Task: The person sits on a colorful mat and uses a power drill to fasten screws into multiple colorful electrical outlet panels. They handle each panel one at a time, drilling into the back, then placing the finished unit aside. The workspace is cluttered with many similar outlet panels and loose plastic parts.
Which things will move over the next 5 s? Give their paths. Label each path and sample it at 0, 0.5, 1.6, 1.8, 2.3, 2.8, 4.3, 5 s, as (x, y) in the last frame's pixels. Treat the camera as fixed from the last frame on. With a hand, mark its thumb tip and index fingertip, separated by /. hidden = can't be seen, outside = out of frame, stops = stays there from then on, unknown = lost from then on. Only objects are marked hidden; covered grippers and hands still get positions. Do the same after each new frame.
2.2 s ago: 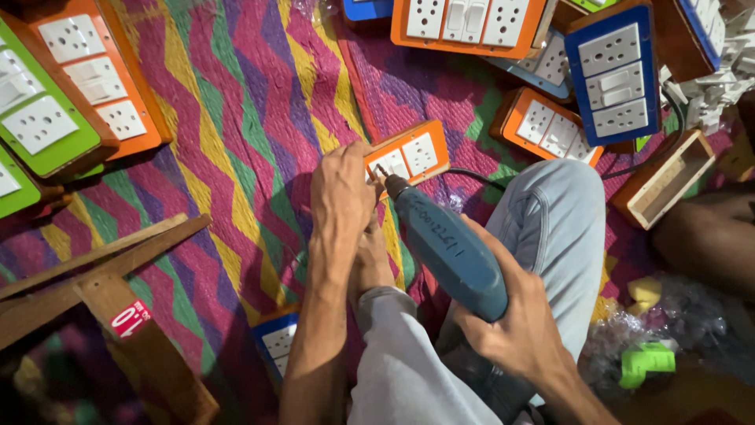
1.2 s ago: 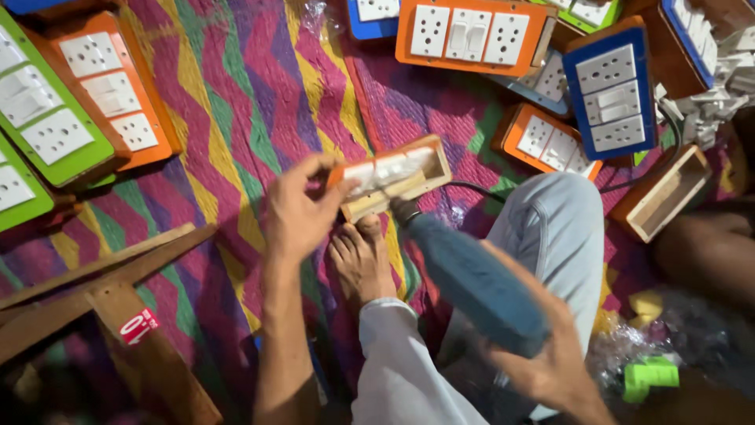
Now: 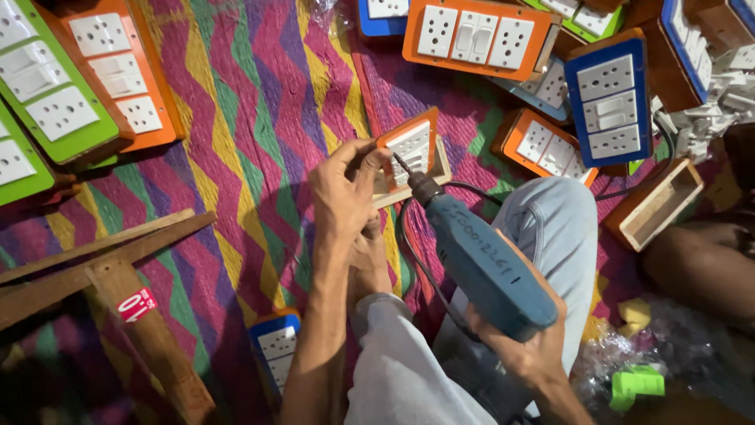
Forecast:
blue power drill: (488, 264) (488, 272) (477, 269) (477, 263) (473, 264) (468, 263) (557, 265) (571, 244)
orange outlet panel: (409, 150) (414, 152) (414, 147) (413, 145) (415, 142) (411, 139) (298, 139) (401, 187)
left hand: (390, 151)/(380, 146) (391, 151)/(384, 142) (390, 156)/(383, 144) (391, 159)/(385, 152) (394, 156)/(387, 155) (395, 157)/(384, 157) (348, 177)/(314, 152) (461, 243)/(453, 220)
right hand: (481, 322)/(497, 248) (473, 324)/(499, 250) (472, 327)/(495, 248) (472, 324)/(494, 244) (469, 317)/(491, 243) (465, 319)/(483, 247) (539, 306)/(551, 273) (554, 261)/(577, 226)

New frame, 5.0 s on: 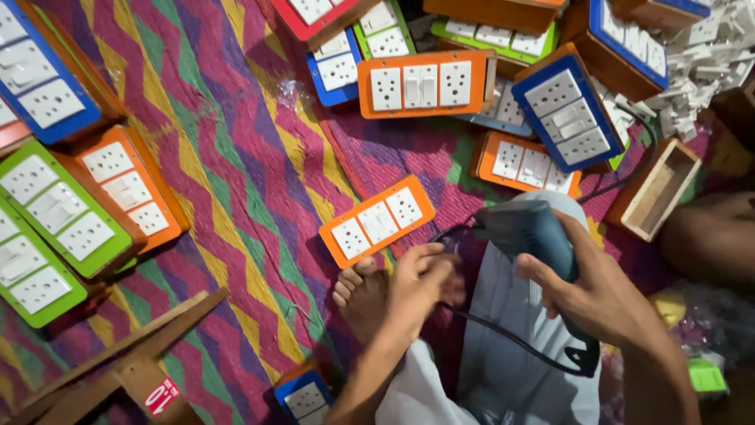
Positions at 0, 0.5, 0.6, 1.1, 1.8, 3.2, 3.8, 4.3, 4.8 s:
orange outlet panel: (377, 222) (347, 199) (289, 175) (99, 197) (127, 200) (128, 182) (128, 182) (131, 153) (108, 181)
wooden outlet box: (382, 236) (348, 211) (292, 190) (108, 199) (136, 206) (110, 183) (110, 183) (110, 183) (76, 219)
left hand: (442, 260)/(433, 240) (375, 202)/(363, 150) (323, 184)/(288, 133) (120, 155)/(49, 117) (160, 174)/(102, 145) (393, 135)/(381, 58) (382, 191)/(336, 135) (184, 176)/(138, 146) (168, 182)/(87, 158)
right hand: (518, 258)/(539, 220) (531, 264)/(542, 227) (533, 264)/(543, 229) (533, 264)/(548, 220) (519, 271)/(534, 224) (517, 268)/(536, 217) (522, 260)/(531, 237) (514, 261)/(524, 248) (522, 267)/(527, 241)

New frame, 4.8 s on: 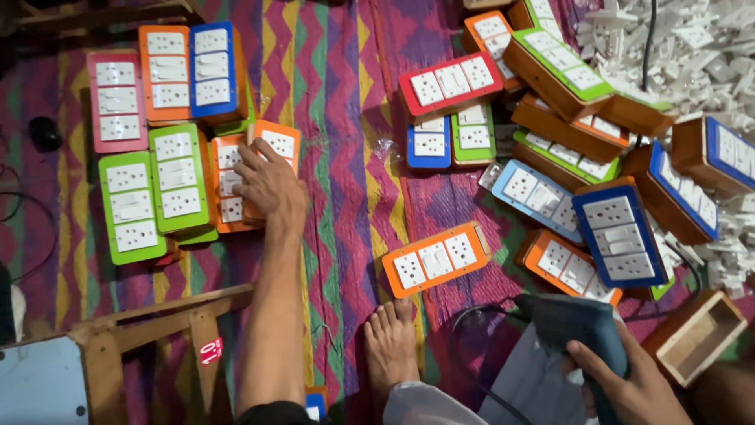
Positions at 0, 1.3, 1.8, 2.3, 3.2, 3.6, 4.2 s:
blue power drill: (576, 328) (587, 350) (587, 347) (596, 342) (557, 333) (549, 331) (534, 333)
orange outlet panel: (274, 163) (153, 198) (133, 192) (169, 202) stops
wooden outlet box: (260, 179) (157, 211) (137, 204) (169, 213) stops
orange outlet panel: (435, 260) (435, 260) (435, 260) (435, 260) (447, 267) stops
left hand: (293, 180)/(250, 144) (193, 205)/(226, 152) (191, 197)/(196, 171) (361, 211)/(352, 191) (478, 270)/(479, 237) (482, 274)/(478, 239) (456, 278)/(449, 243)
right hand: (573, 349)/(579, 329) (575, 357)/(583, 330) (578, 361)/(583, 337) (588, 349)/(593, 333) (552, 384)/(577, 316) (542, 378)/(570, 314) (536, 383)/(556, 317)

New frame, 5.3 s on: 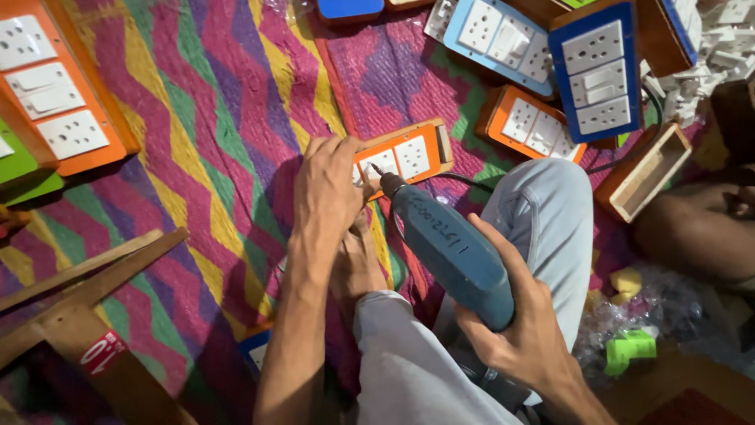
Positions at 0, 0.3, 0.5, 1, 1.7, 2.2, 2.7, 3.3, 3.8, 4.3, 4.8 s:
blue power drill: (454, 250) (449, 248) (437, 253) (412, 262) (577, 259) (534, 246) (456, 255) (462, 256) (447, 259) (446, 257) (438, 256)
orange outlet panel: (380, 165) (379, 165) (372, 167) (366, 172) (373, 147) (373, 136) (365, 136) (373, 139) (380, 137) stops
left hand: (370, 181)/(359, 149) (350, 165)/(353, 147) (347, 183)/(341, 151) (342, 191)/(321, 167) (389, 113)/(388, 86) (388, 103)/(390, 76) (347, 124)/(340, 112) (351, 131)/(344, 138) (357, 135)/(349, 141) stops
right hand: (463, 306)/(477, 219) (461, 305)/(470, 214) (453, 313)/(458, 216) (428, 319)/(428, 222) (546, 352)/(552, 240) (519, 331)/(544, 228) (460, 330)/(487, 226) (456, 330)/(491, 231) (454, 326)/(476, 237) (452, 324)/(473, 234) (443, 323)/(463, 235)

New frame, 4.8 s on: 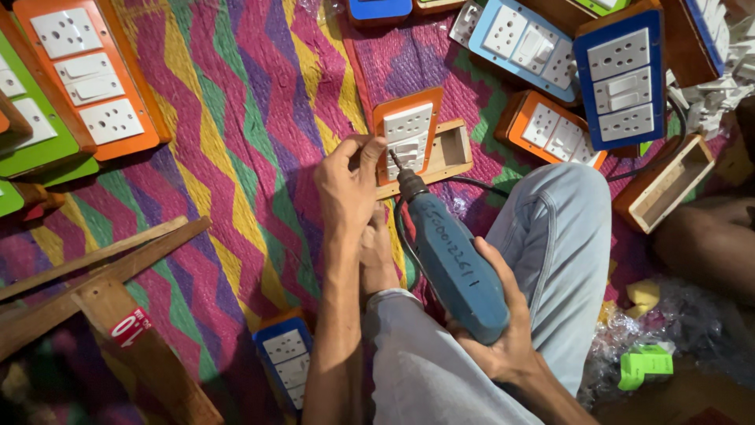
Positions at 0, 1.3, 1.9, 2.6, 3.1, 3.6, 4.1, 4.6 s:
blue power drill: (455, 262) (452, 270) (486, 268) (567, 246) (576, 241) (567, 240) stops
orange outlet panel: (407, 137) (402, 133) (384, 126) (390, 174) (449, 156) (454, 152) outside (71, 9)
wooden outlet box: (422, 159) (422, 159) (422, 159) (422, 159) (422, 159) (421, 171) (69, 16) (83, 37)
left hand: (381, 139)/(371, 146) (374, 163)/(370, 150) (355, 165)/(355, 144) (387, 201)/(373, 182) (462, 220)/(460, 164) (444, 184)/(473, 101) (127, 4)/outside (124, 44)/outside
right hand: (456, 329)/(482, 242) (460, 330)/(476, 246) (484, 334)/(510, 241) (563, 281)/(569, 223) (568, 286)/(567, 238) (564, 279)/(563, 241) stops

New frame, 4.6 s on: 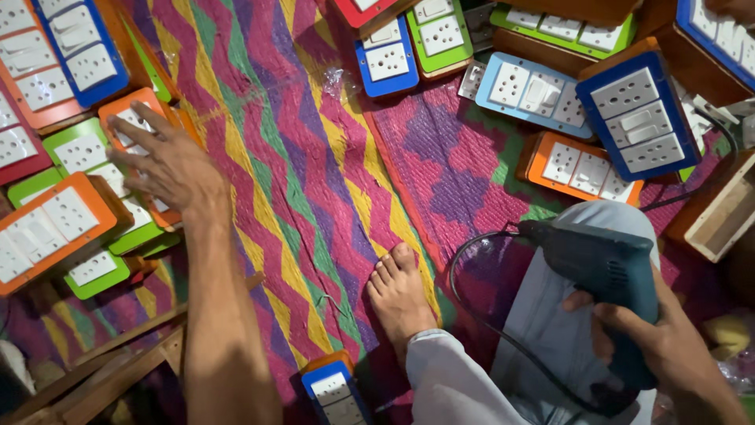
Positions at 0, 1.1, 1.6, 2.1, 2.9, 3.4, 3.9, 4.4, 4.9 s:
blue power drill: (602, 269) (607, 261) (641, 274) (605, 305) (569, 270) (555, 276) (542, 301) (569, 294) (538, 282)
orange outlet panel: (151, 158) (134, 163) (172, 146) stops
wooden outlet box: (163, 163) (148, 165) (184, 157) stops
red outlet panel: (372, 5) (372, 5) (372, 5) outside (428, 205) (429, 200) (434, 223) (433, 212) (422, 210)
wooden outlet box: (385, 18) (385, 18) (385, 18) (453, 3) (440, 223) (438, 216) (456, 248) (436, 228) (416, 227)
left hand: (191, 157)/(134, 108) (179, 147)/(137, 102) (260, 125)/(206, 74) (437, 28)/outside (452, 212)/(449, 170) (457, 206)/(453, 165) (453, 227)/(439, 175) (458, 214)/(451, 183) (458, 201)/(442, 175)
right hand: (603, 314)/(592, 267) (611, 309)/(596, 267) (622, 309)/(613, 269) (619, 332)/(628, 291) (587, 331)/(607, 244) (562, 339)/(583, 251) (560, 366)/(585, 277) (566, 372)/(586, 263) (548, 355)/(564, 255)

